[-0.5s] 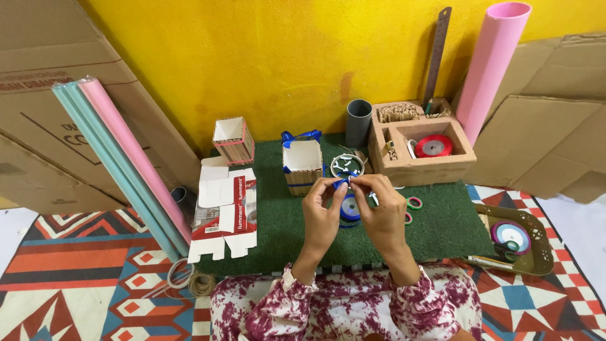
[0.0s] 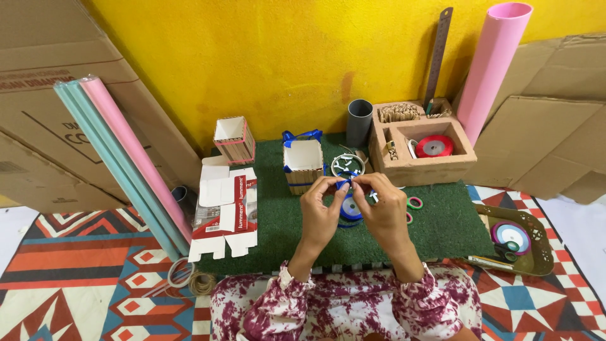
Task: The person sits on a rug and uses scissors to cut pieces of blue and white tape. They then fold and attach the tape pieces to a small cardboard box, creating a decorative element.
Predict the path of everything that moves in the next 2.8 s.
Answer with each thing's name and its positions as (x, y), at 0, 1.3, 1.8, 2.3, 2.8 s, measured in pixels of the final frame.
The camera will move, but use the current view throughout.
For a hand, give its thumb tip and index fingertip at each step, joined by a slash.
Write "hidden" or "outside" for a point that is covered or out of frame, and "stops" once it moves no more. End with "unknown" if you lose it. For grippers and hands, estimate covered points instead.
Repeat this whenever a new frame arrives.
left hand: (345, 183)/(348, 182) (347, 181)/(350, 180) (349, 183)/(334, 177) (349, 180)/(350, 178) (352, 178)/(352, 176)
right hand: (355, 183)/(353, 184) (353, 182)/(353, 174) (354, 181)/(361, 172) stops

